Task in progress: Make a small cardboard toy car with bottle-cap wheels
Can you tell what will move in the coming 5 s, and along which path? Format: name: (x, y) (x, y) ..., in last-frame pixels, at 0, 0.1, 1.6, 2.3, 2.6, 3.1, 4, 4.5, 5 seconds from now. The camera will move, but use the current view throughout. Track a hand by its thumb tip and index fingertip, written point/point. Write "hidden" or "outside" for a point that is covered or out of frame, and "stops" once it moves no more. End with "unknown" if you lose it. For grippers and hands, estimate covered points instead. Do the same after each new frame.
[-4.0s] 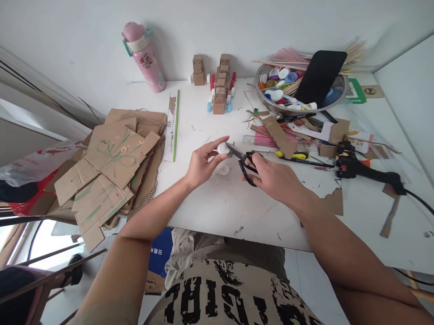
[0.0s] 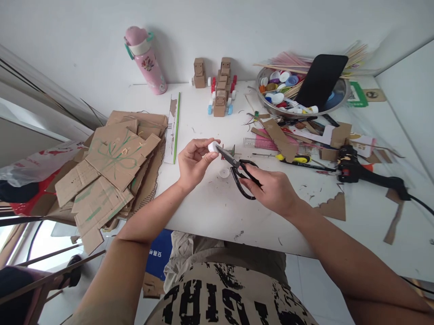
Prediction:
black-handled scissors: (239, 170) (239, 172) (244, 167) (243, 168) (245, 165) (247, 165) (245, 168) (286, 147) (243, 171)
white bottle cap: (214, 146) (212, 147) (218, 149) (218, 145) (217, 145) (218, 147) (223, 151) (217, 143) (212, 143)
left hand: (218, 154)/(213, 143) (217, 154)/(212, 142) (224, 157)/(215, 147) (218, 149)/(214, 141) (217, 148)/(216, 141) (217, 148)/(213, 142) (223, 153)/(220, 149) (220, 142)/(217, 137) (207, 131)/(212, 141)
right hand: (238, 178)/(230, 172) (236, 178)/(226, 174) (239, 173)/(235, 171) (237, 177)/(237, 172) (241, 172)/(242, 166) (243, 169)/(244, 164) (235, 175)/(241, 170) (295, 134)/(255, 154) (233, 177)/(236, 181)

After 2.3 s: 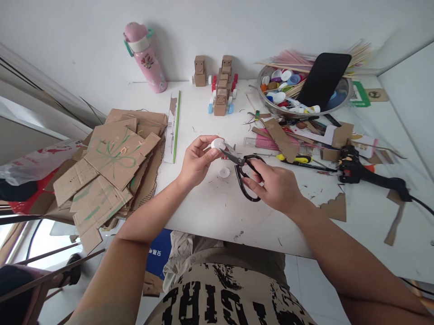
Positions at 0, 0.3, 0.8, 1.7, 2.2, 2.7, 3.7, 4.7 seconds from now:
black-handled scissors: (243, 168) (246, 165) (247, 164) (245, 168) (288, 147) (243, 171) (241, 169) (260, 159)
white bottle cap: (218, 144) (218, 145) (219, 146) (224, 151) (217, 143) (212, 142) (220, 147) (193, 145)
left hand: (219, 149)/(215, 141) (218, 148)/(216, 140) (217, 147)/(214, 141) (224, 152)/(221, 148) (221, 142)/(218, 136) (208, 130)/(213, 141) (225, 150)/(209, 146) (200, 147)/(199, 142)
right hand: (237, 177)/(237, 171) (242, 172)/(242, 166) (243, 169)/(244, 163) (236, 175)/(241, 170) (298, 134)/(256, 154) (234, 177)/(236, 181) (239, 175)/(233, 173) (247, 165)/(249, 170)

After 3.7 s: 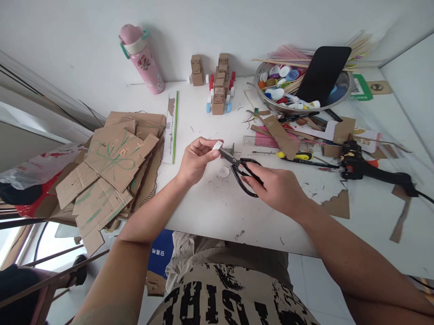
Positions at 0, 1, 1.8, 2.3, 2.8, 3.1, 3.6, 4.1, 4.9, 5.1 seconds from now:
black-handled scissors: (239, 168) (258, 157) (254, 160) (244, 170) (243, 173) (241, 168) (242, 177) (245, 180) (250, 185) (250, 185)
white bottle cap: (217, 146) (192, 145) (197, 149) stops
white bottle cap: (224, 172) (224, 172) (225, 158) (217, 145) (220, 145) (220, 146) (219, 148) (196, 131) (234, 162) (245, 170)
left hand: (222, 149)/(207, 146) (199, 147)/(198, 142) (229, 162)/(224, 157) (214, 137)/(216, 144) (220, 145)/(219, 145) (222, 150)/(217, 144) (221, 154)/(219, 147) (203, 131)/(191, 124) (238, 180)/(244, 175) (230, 168)/(233, 153)
right hand: (238, 174)/(233, 172) (246, 164)/(248, 169) (244, 166)/(241, 173) (240, 172)/(231, 183) (237, 173)/(237, 187) (237, 173)/(235, 174) (235, 178)/(228, 187) (243, 181)/(247, 185) (228, 178)/(234, 167) (232, 171)/(239, 163)

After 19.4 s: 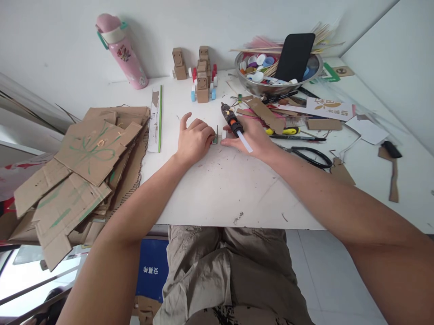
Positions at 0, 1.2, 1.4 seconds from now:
white bottle cap: (224, 135) (220, 146) hidden
left hand: (206, 134)/(212, 140) (197, 135)/(202, 132) (195, 131)/(200, 131)
right hand: (216, 143)/(225, 134) (221, 148)/(217, 142) unknown

